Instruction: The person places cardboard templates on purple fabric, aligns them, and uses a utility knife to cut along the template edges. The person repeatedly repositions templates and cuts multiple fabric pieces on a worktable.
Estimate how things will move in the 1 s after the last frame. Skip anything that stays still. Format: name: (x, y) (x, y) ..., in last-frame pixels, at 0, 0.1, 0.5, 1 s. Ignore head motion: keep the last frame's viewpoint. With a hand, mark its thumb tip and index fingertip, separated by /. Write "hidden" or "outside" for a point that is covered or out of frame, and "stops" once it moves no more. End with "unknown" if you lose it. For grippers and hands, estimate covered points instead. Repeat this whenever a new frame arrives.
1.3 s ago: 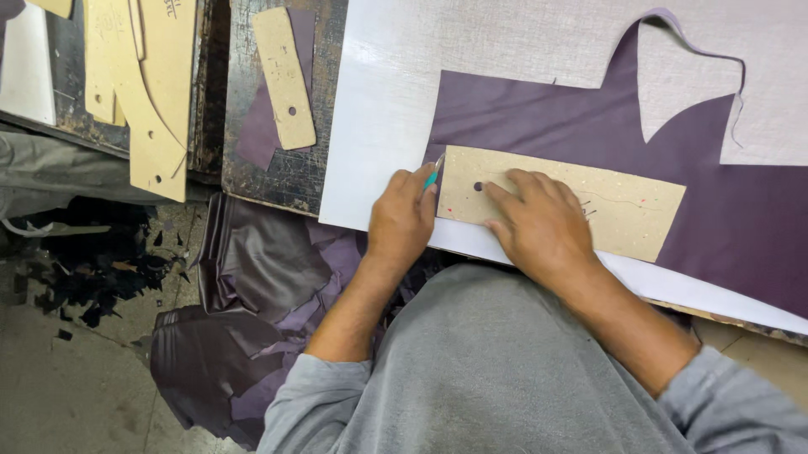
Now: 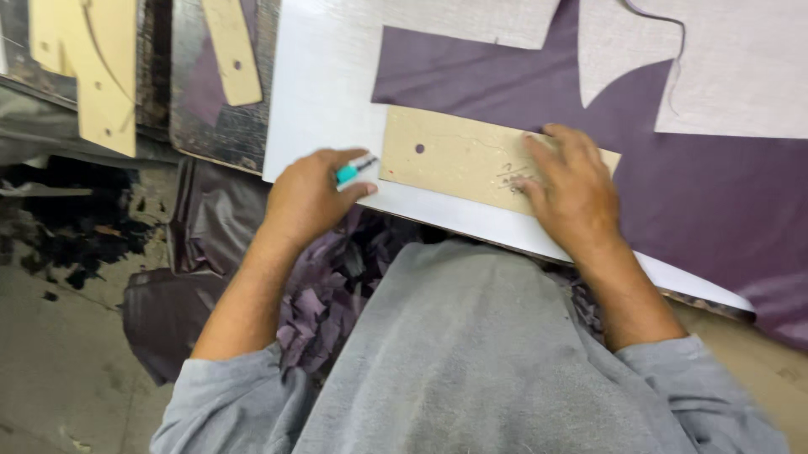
teal utility knife: (352, 170) (365, 161) (368, 143) (324, 165)
wide cardboard template with hole and handwriting: (497, 163) (497, 163) (491, 166) (435, 201)
left hand: (370, 194)/(365, 162) (385, 172)/(373, 138) (402, 153)/(383, 144) (355, 180)/(346, 168)
right hand: (520, 190)/(526, 144) (563, 197)/(585, 150) (582, 209)/(600, 167) (579, 207)/(612, 155)

